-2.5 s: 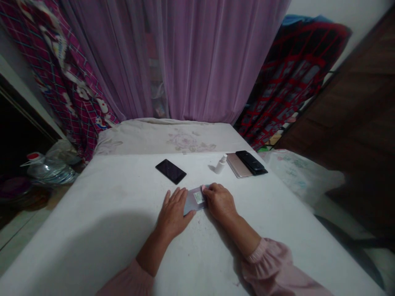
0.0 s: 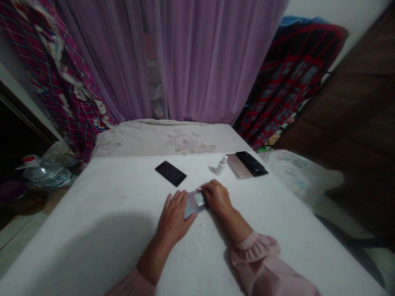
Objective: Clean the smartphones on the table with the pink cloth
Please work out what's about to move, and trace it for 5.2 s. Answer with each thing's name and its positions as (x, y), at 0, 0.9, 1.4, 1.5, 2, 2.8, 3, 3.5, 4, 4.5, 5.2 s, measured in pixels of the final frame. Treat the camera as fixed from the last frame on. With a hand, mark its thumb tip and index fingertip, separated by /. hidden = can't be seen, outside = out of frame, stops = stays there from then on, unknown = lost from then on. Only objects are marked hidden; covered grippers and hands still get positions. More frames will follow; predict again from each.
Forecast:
purple-backed smartphone with white sticker: (198, 200) (199, 198) (189, 196) (187, 197) stops
pink cloth: (200, 189) (209, 190) (199, 194) (196, 194) (196, 196) (194, 187) (194, 187) (193, 188) (196, 198) (192, 188) (193, 190)
left hand: (193, 212)/(189, 193) (192, 211)/(187, 193) (178, 209)/(178, 190) (176, 207)/(176, 189) (175, 206)/(175, 186) (145, 194)/(147, 175) (145, 198)/(144, 174) (155, 188)/(153, 178) (179, 207)/(177, 187) stops
right hand: (203, 188)/(200, 189) (214, 191)/(209, 187) (202, 193)/(197, 192) (199, 191)/(194, 190) (199, 194)/(194, 193) (199, 185)/(194, 185) (198, 186)/(194, 186) (199, 186)/(194, 186) (199, 195)/(194, 196) (196, 186)/(190, 185) (197, 188)/(191, 189)

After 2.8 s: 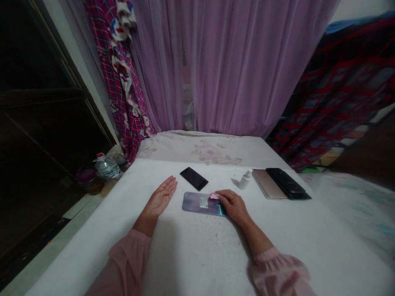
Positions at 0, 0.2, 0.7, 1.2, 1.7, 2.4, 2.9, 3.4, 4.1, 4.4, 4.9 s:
pink cloth: (214, 196) (214, 196) (214, 197) (215, 207) (212, 196) (213, 199) (214, 201) (215, 199) (219, 203) (219, 196) (223, 213)
left hand: (170, 193)/(173, 176) (170, 196)/(171, 176) (179, 189)/(178, 180) (198, 212)/(198, 193) (198, 211)/(198, 193) (197, 210)/(197, 193) stops
right hand: (219, 195)/(214, 194) (218, 195)/(214, 195) (219, 196)/(214, 195) (219, 204)/(213, 204) (216, 195)/(211, 194) (217, 198)/(211, 197) (219, 199)/(214, 198) (219, 198)/(215, 197) (220, 199)/(217, 198) (218, 193)/(217, 196) (224, 206)/(222, 210)

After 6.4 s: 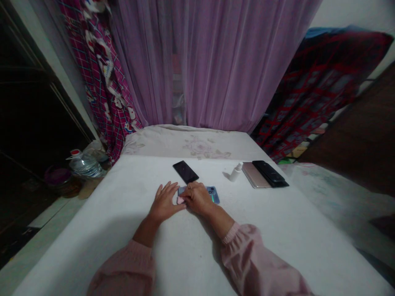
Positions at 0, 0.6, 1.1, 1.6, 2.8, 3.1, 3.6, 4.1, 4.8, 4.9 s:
purple-backed smartphone with white sticker: (198, 195) (198, 195) (196, 190) (202, 201) (204, 202) (203, 201) (204, 201) stops
pink cloth: (181, 199) (225, 188) (228, 197) (221, 190) (203, 192) (213, 191) (216, 188) (222, 200) (219, 192) (215, 186)
left hand: (185, 205)/(181, 187) (186, 205)/(184, 187) (183, 189)/(182, 196) (186, 192)/(186, 195) (197, 211)/(193, 192) (198, 211)/(192, 192) (199, 211)/(194, 190) (201, 210)/(198, 191) stops
right hand: (183, 197)/(179, 196) (226, 188)/(222, 187) (227, 187)/(223, 186) (224, 188)/(220, 187) (206, 192)/(205, 194) (215, 193)/(212, 193) (220, 188)/(217, 187) (225, 200)/(221, 204) (221, 193)/(218, 196) (216, 186)/(215, 189)

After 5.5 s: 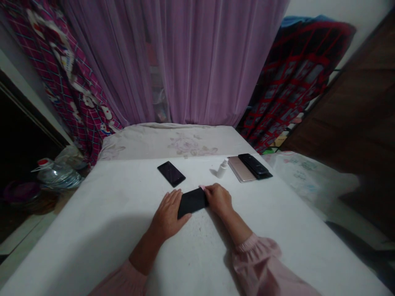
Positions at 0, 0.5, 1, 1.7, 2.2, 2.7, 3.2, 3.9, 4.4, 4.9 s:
pink cloth: (202, 187) (201, 191) (204, 191) (216, 194) (192, 182) (201, 179) (203, 167) (202, 166) (199, 168) (195, 171)
left hand: (189, 213)/(184, 193) (186, 211)/(179, 190) (186, 212)/(179, 191) (195, 194)/(193, 184) (191, 173)/(191, 177) (193, 169)/(196, 172) (196, 161)/(200, 162) (196, 161)/(199, 160) (194, 164)/(196, 163) (190, 168)/(192, 168)
right hand: (205, 188)/(204, 190) (199, 190)/(197, 191) (203, 192)/(201, 192) (213, 185)/(212, 186) (228, 169)/(231, 161) (228, 167)/(230, 156) (226, 161)/(225, 153) (220, 161)/(220, 153) stops

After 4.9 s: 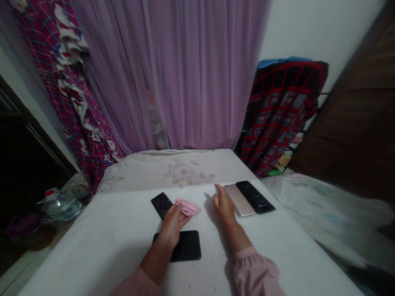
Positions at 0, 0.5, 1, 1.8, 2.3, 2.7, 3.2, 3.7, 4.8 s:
pink cloth: (188, 207) (186, 218) (186, 227) (186, 240) (195, 235) (192, 242) (190, 241) (193, 255) (183, 259)
left hand: (183, 203)/(185, 203) (176, 210)/(179, 209) (182, 214)/(183, 217) (186, 231)/(191, 232) (189, 236)/(191, 233) (186, 229)/(187, 233) (188, 248)/(187, 244) (192, 259)/(196, 251) (185, 254)/(183, 252)
right hand: (214, 195)/(215, 185) (215, 199)/(226, 185) (198, 237)/(198, 222) (195, 251)/(193, 249) (209, 225)/(206, 220) (200, 247)/(195, 240) (210, 235)/(206, 228) (197, 243)/(197, 233) (190, 265)/(183, 253)

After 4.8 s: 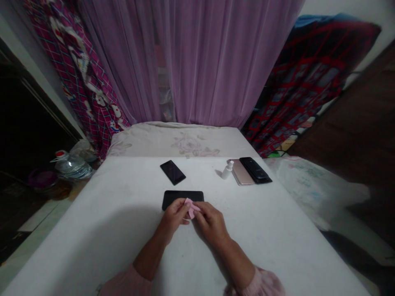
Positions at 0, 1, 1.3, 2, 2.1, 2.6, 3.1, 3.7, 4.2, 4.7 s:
purple-backed smartphone with white sticker: (183, 200) (188, 205) (190, 205) (191, 204) (190, 205) (189, 199) (184, 200) (186, 199) stops
pink cloth: (191, 208) (197, 199) (198, 196) (188, 199) (196, 197) (205, 200) (200, 195) (199, 197) (202, 196) (202, 195)
left hand: (193, 204)/(190, 204) (185, 216)/(184, 199) (185, 213)/(185, 196) (185, 212)/(180, 187) (186, 213)/(180, 187) (185, 209)/(176, 185) (176, 211)/(173, 195) stops
right hand: (197, 212)/(191, 204) (201, 201)/(197, 197) (199, 200)/(195, 196) (190, 200)/(187, 198) (198, 198)/(194, 195) (208, 202)/(203, 198) (201, 198)/(197, 196) (200, 199)/(196, 197) (203, 198)/(200, 196) (206, 196)/(201, 194)

